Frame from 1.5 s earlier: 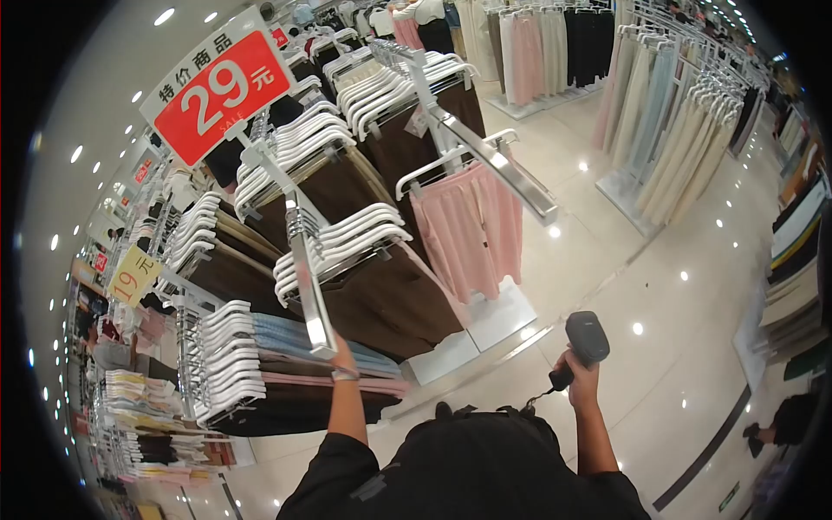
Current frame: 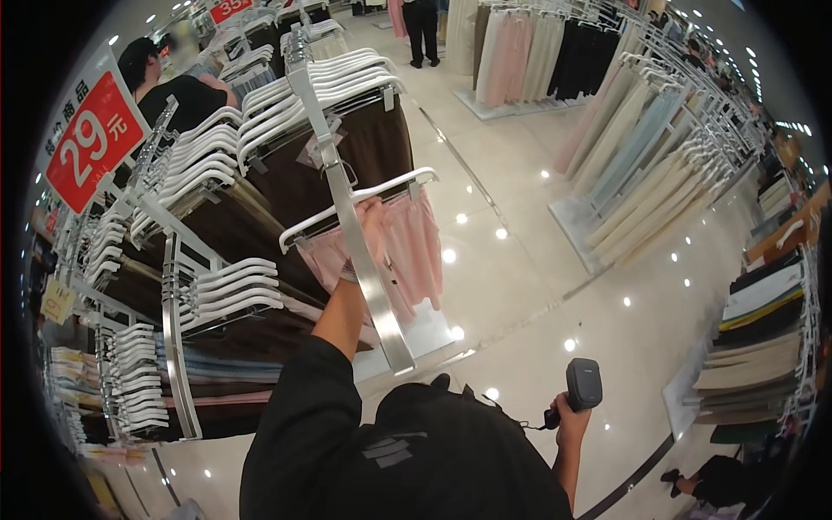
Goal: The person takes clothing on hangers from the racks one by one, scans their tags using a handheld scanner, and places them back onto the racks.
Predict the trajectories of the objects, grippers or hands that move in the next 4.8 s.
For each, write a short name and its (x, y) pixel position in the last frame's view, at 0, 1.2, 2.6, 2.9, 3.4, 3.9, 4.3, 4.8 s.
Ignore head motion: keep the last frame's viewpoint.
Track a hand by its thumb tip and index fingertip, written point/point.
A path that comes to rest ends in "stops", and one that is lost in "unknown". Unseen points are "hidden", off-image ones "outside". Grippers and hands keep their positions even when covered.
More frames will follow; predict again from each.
black handheld barcode scanner: (582, 386) (617, 309) (625, 444) (641, 440) (634, 444) (620, 447) (576, 469) outside
pink shorts on white hanger: (387, 253) (487, 313) (534, 479) (555, 445) (555, 440) (538, 446) (492, 465) (355, 476)
left hand: (377, 204)/(375, 198) (479, 318)/(468, 292) (513, 492)/(564, 447) (533, 482)/(569, 429) (543, 484)/(560, 434) (535, 491)/(547, 441) outside/(487, 472) outside/(304, 511)
right hand: (558, 396)/(562, 397) (605, 326)/(607, 322) (597, 470)/(598, 454) (626, 466)/(625, 456) (636, 462)/(636, 461) (625, 464)/(625, 462) (581, 487)/(580, 484) outside

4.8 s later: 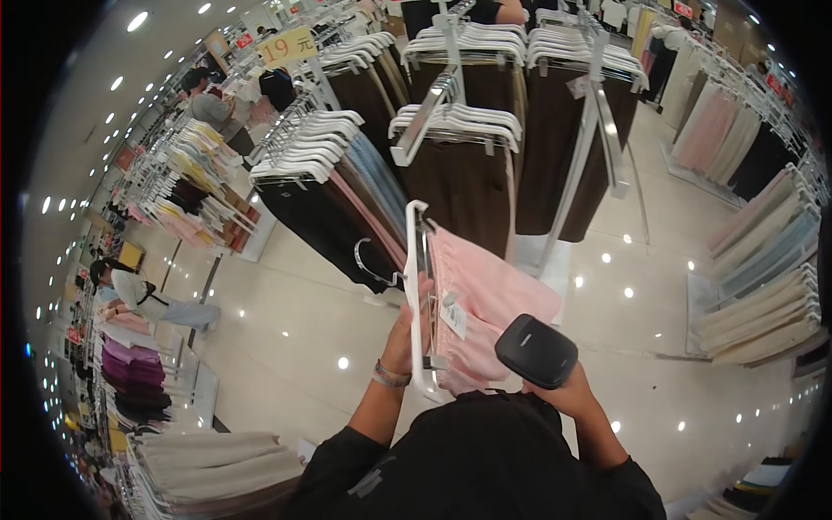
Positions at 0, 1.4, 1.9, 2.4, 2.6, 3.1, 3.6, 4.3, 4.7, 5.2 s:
black handheld barcode scanner: (536, 352) (504, 135) (493, 132) (488, 128) (487, 129) (493, 209) (373, 249) (291, 195) (289, 170) (281, 172)
pink shorts on white hanger: (478, 302) (475, 185) (462, 194) (452, 201) (449, 199) (459, 206) stops
left hand: (403, 303)/(430, 280) (461, 152)/(462, 139) (423, 150)/(424, 137) (426, 155)/(432, 132) (423, 155)/(431, 132) (387, 255)/(392, 249) (327, 262)/(331, 264) (257, 308)/(262, 309) (252, 254)/(257, 257) (257, 197)/(264, 194)
right hand: (525, 388)/(526, 360) (488, 141)/(494, 131) (479, 135)/(485, 134) (473, 133)/(480, 134) (472, 134)/(478, 134) (477, 218)/(479, 217) (362, 265)/(368, 258) (278, 206)/(288, 195) (276, 181)/(286, 170) (269, 181)/(281, 171)

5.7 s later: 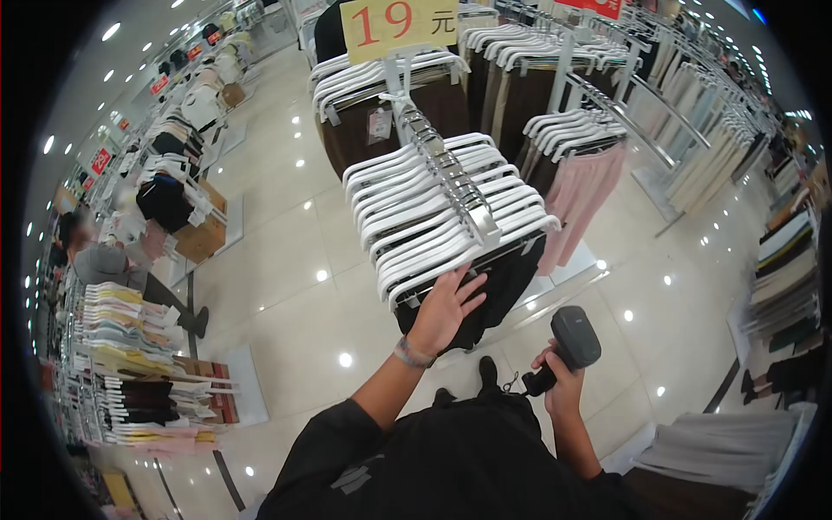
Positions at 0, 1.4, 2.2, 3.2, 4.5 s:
black handheld barcode scanner: (573, 339) (661, 363) (635, 385) (605, 424) (681, 410)
black shorts on white hanger: (491, 292) (487, 323) (486, 332) (456, 376) (620, 375)
left hand: (449, 274)/(464, 258) (496, 278)/(500, 271) (521, 301)/(520, 283) (403, 419)/(463, 357) (659, 357)/(660, 325)
right hand: (549, 355)/(551, 341) (646, 377)/(648, 366) (615, 400)/(618, 387) (580, 438)/(585, 425) (675, 436)/(672, 428)

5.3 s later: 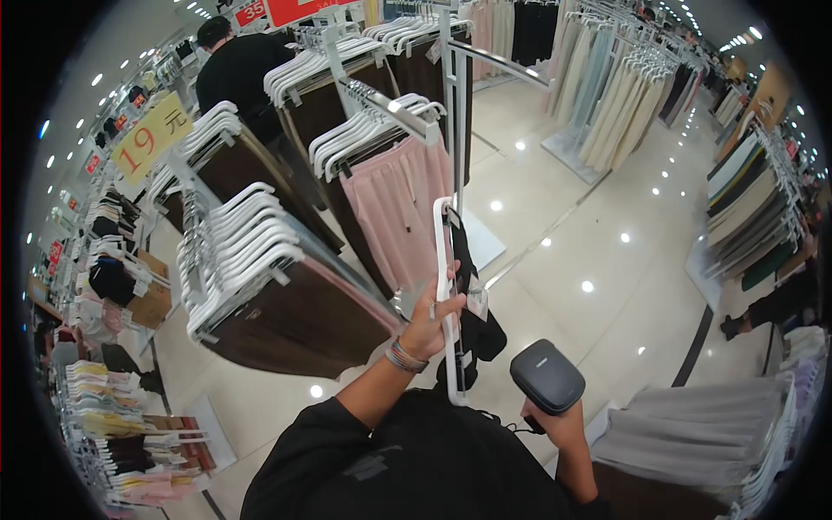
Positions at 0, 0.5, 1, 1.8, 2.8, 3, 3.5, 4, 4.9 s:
black handheld barcode scanner: (546, 377) (569, 260) (616, 154) (521, 60) (503, 67) (509, 79) (503, 166) (426, 268) (266, 289)
black shorts on white hanger: (472, 312) (487, 197) (553, 186) (508, 127) (472, 114) (461, 151) stops
left hand: (463, 299)/(455, 274) (550, 196)/(526, 172) (541, 134)/(553, 139) (472, 73)/(480, 79) (446, 108)/(454, 116) (468, 152)/(475, 158) (494, 279)/(501, 273) (471, 396)/(477, 383) (268, 402)/(278, 392)
right hand: (525, 404)/(531, 391) (544, 283)/(553, 266) (605, 158)/(600, 145) (518, 64)/(510, 63) (503, 73)/(495, 73) (511, 85)/(500, 83) (507, 177)/(502, 176) (443, 285)/(440, 286) (277, 315)/(258, 301)

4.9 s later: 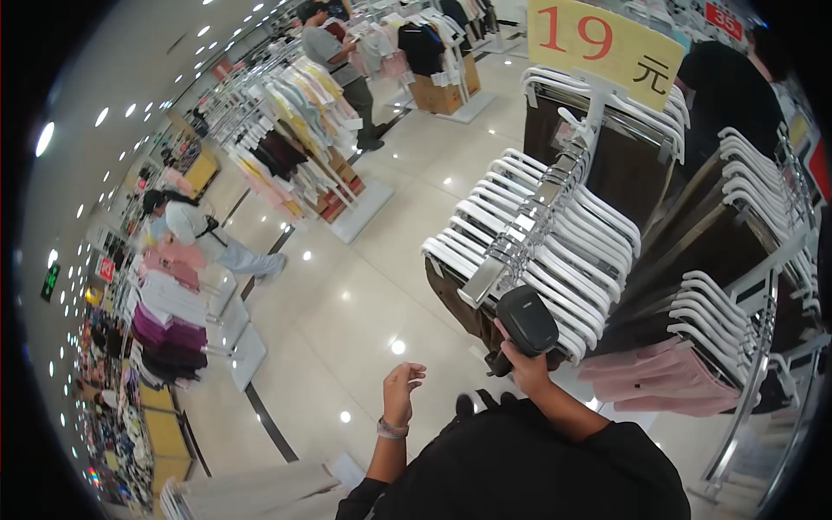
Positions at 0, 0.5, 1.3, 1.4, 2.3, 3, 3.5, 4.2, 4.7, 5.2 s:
black handheld barcode scanner: (525, 322) (530, 325) (472, 486) (492, 519) outside (373, 506) (338, 484) outside outside outside
brown shorts on white hanger: (462, 305) (497, 326) (498, 337) (491, 335) (426, 371) (439, 365) (420, 353) (466, 400) (543, 483) (581, 518)
left hand: (406, 364)/(421, 369) (422, 285)/(427, 275) (417, 301)/(410, 289) (407, 310)/(399, 298) (411, 399)/(439, 383) (336, 374)/(370, 352) (315, 363)/(349, 344) (449, 513)/(485, 497) outside outside
right hand: (502, 349)/(508, 318) (498, 332)/(518, 311) (440, 466)/(458, 454) (463, 499)/(481, 489) outside (352, 514)/(359, 512) (318, 488)/(324, 488) outside outside outside

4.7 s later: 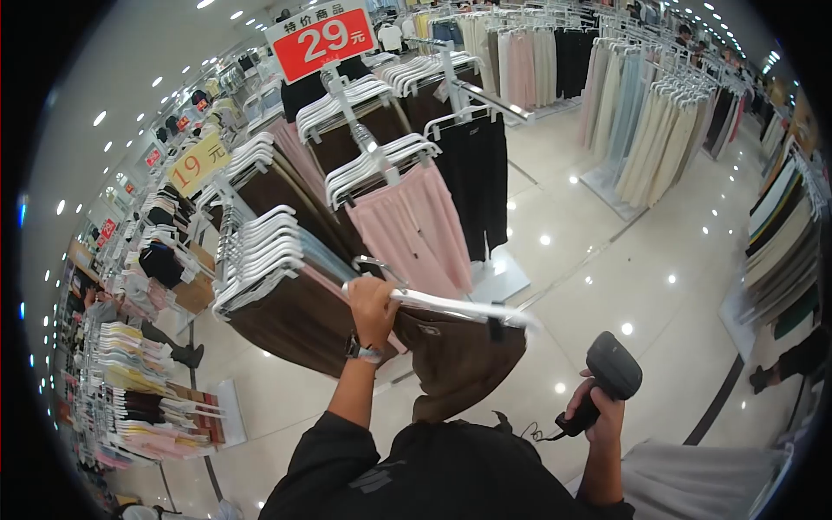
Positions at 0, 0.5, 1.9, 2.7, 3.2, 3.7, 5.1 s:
black handheld barcode scanner: (611, 369) (589, 275) (507, 96) (512, 105) (535, 172) (478, 230) (264, 278)
brown shorts on white hanger: (458, 354) (519, 324) (480, 196) (470, 184) (471, 184) (471, 184) hidden
left hand: (397, 292)/(389, 288) (513, 276)/(508, 269) (443, 134)/(441, 136) (442, 145)/(432, 148) (513, 238)/(510, 242) (481, 309)/(480, 308) (303, 407)/(306, 403)
right hand: (589, 389)/(581, 373) (577, 287)/(574, 269) (503, 99)/(499, 101) (511, 110)/(504, 112) (541, 180)/(539, 181) (494, 243)/(493, 241) (261, 297)/(258, 285)

